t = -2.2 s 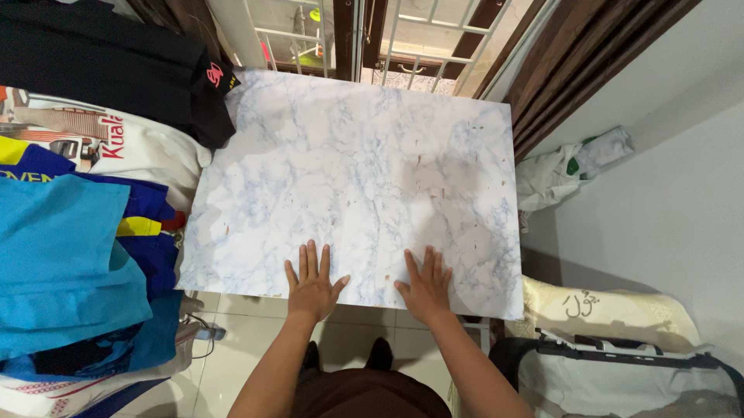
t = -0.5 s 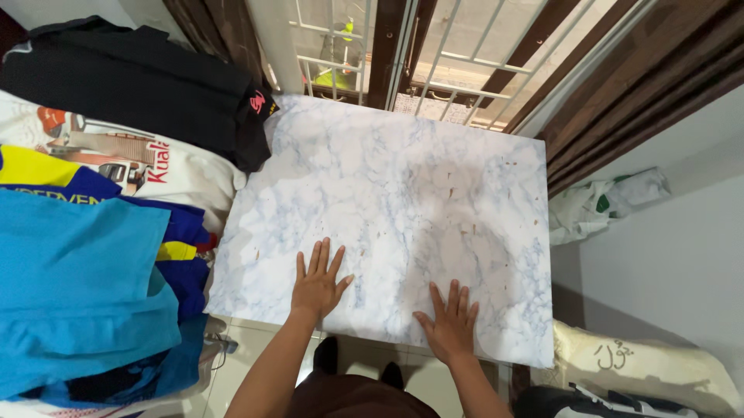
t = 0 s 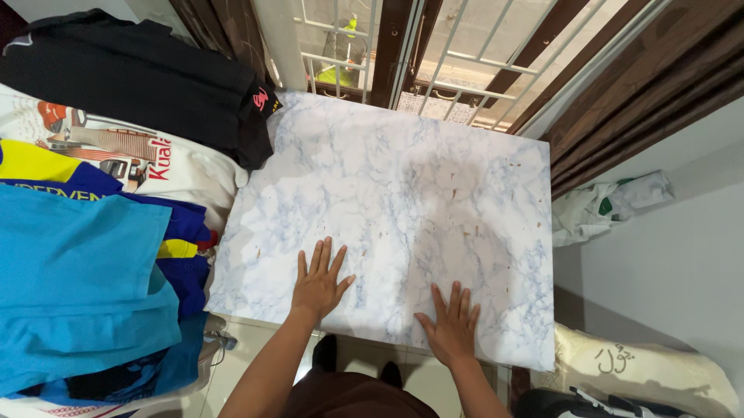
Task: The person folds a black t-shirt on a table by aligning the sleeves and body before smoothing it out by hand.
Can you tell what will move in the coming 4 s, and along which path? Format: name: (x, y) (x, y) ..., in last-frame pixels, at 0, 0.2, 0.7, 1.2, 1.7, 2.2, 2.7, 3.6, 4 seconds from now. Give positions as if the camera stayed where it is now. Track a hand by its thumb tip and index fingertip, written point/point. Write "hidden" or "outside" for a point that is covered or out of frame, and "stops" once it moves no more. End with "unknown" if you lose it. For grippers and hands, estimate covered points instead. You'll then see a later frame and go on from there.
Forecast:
black t-shirt with patches: (137, 74) (137, 74) (137, 74) (119, 64) (137, 50) (163, 109) (324, 234) (399, 256) (429, 231)
left hand: (352, 277)/(343, 246) (346, 266)/(336, 237) (258, 153)/(228, 131) (166, 79)/(157, 67) outside (320, 104)/(323, 97) (502, 226)/(511, 227) (434, 297)/(457, 276) (406, 175)/(415, 176)
right hand: (418, 314)/(436, 285) (418, 315)/(436, 286) (416, 321)/(435, 291) (417, 320)/(434, 290) (421, 315)/(436, 289) (416, 274)/(428, 253) (442, 306)/(462, 262) (539, 263)/(523, 248) (547, 252)/(552, 248)

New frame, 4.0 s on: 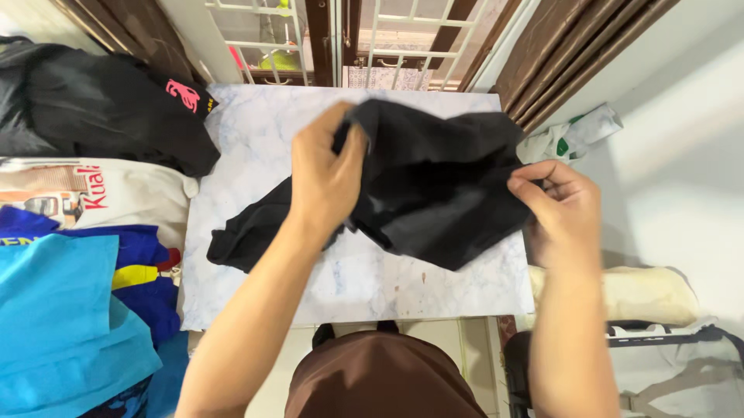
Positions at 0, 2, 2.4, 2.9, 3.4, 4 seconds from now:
black t-shirt with patches: (401, 186) (380, 77) (374, 126) (363, 196) (362, 208) (369, 210)
left hand: (361, 125)/(370, 125) (102, 11)/outside (109, 219)/(113, 164) (263, 318)/(267, 293) (244, 319)/(244, 299) (249, 252)/(215, 246)
right hand: (515, 183)/(520, 178) outside (637, 189)/(618, 151) (531, 282)/(517, 273) (524, 299)/(518, 294) (446, 263)/(449, 233)

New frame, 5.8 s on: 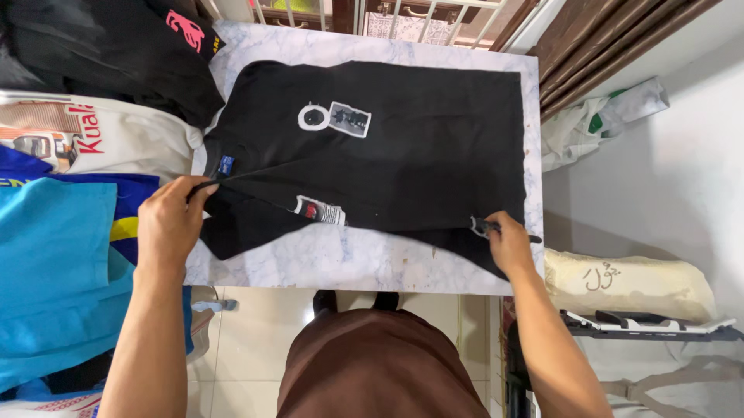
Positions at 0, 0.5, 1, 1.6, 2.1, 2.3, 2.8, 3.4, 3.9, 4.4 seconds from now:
black t-shirt with patches: (374, 157) (365, 189) (373, 196) (381, 198) stops
left hand: (210, 186)/(204, 179) (130, 174)/(115, 177) (265, 128)/(243, 107) (385, 208)/(373, 177) (373, 211)/(367, 181) (372, 209)/(367, 180) (347, 211)/(358, 181) (347, 206)/(355, 179) (360, 218)/(375, 180) (344, 192)/(330, 160)
right hand: (488, 228)/(488, 218) (618, 220)/(614, 205) (493, 178)/(504, 144) (398, 224)/(405, 192) (401, 225)/(411, 194) (399, 226)/(411, 193) (415, 214)/(423, 190) (479, 206)/(472, 200) (425, 218)/(407, 194) (475, 207)/(477, 191)

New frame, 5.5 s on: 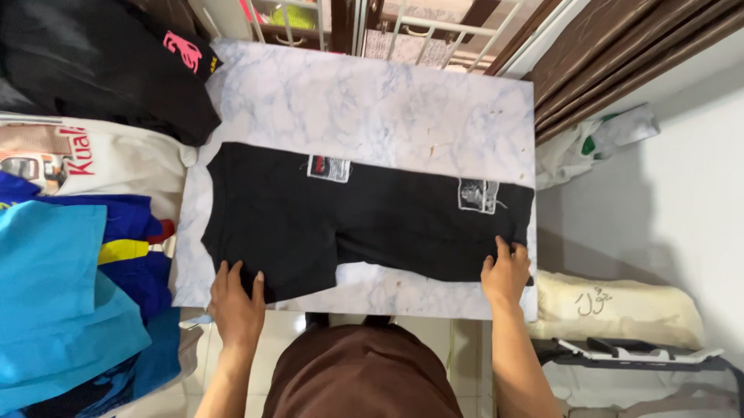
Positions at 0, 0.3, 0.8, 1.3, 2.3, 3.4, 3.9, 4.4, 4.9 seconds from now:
left hand: (260, 277)/(238, 263) (245, 280)/(213, 273) (252, 261)/(225, 247) (344, 240)/(328, 213) (364, 244)/(348, 215) stops
right hand: (489, 260)/(502, 237) (477, 256)/(488, 234) (465, 253)/(482, 233) (427, 251)/(437, 223) unknown

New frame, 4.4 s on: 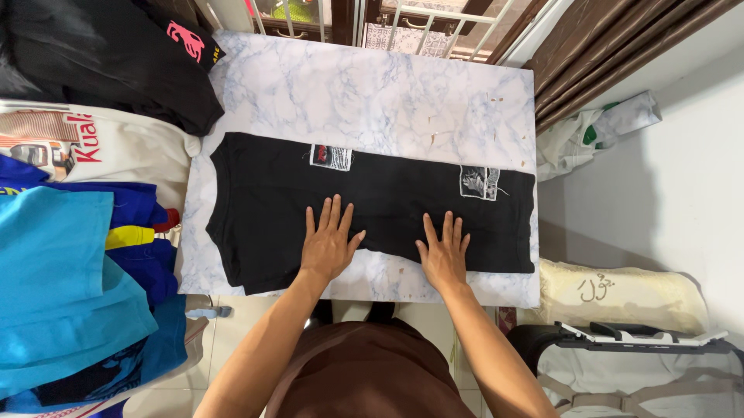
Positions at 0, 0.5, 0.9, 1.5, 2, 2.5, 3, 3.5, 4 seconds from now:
right hand: (418, 243)/(426, 215) (417, 243)/(426, 215) (416, 244)/(426, 215) (419, 243)/(428, 215) (448, 228)/(451, 212) (509, 218)/(508, 217) (500, 224)/(498, 219) (355, 200)/(365, 179) (451, 192)/(462, 174)

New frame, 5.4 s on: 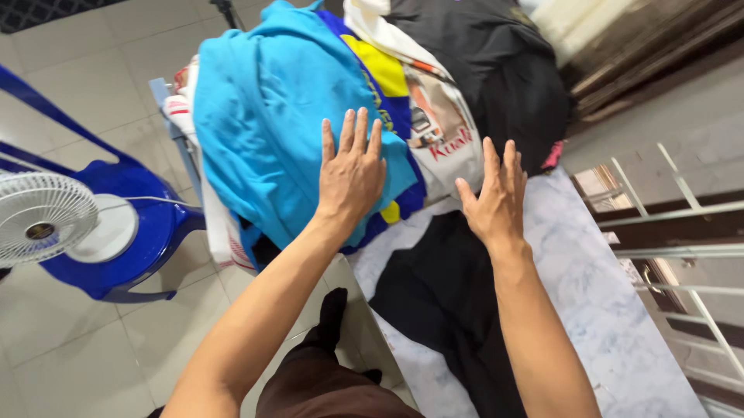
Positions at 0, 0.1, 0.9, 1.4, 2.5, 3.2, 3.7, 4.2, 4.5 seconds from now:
black t-shirt with patches: (453, 296) (453, 296) (453, 296) (453, 296) outside outside outside outside outside
left hand: (379, 162)/(374, 121) (378, 155)/(370, 113) (403, 187)/(401, 158) (494, 300)/(487, 263) (529, 307)/(520, 282) (714, 272)/(723, 259) (719, 331)/(733, 321) (730, 358)/outside (735, 348)/outside
right hand: (456, 183)/(488, 139) (447, 169)/(476, 124) (490, 228)/(513, 206) outside outside outside unknown

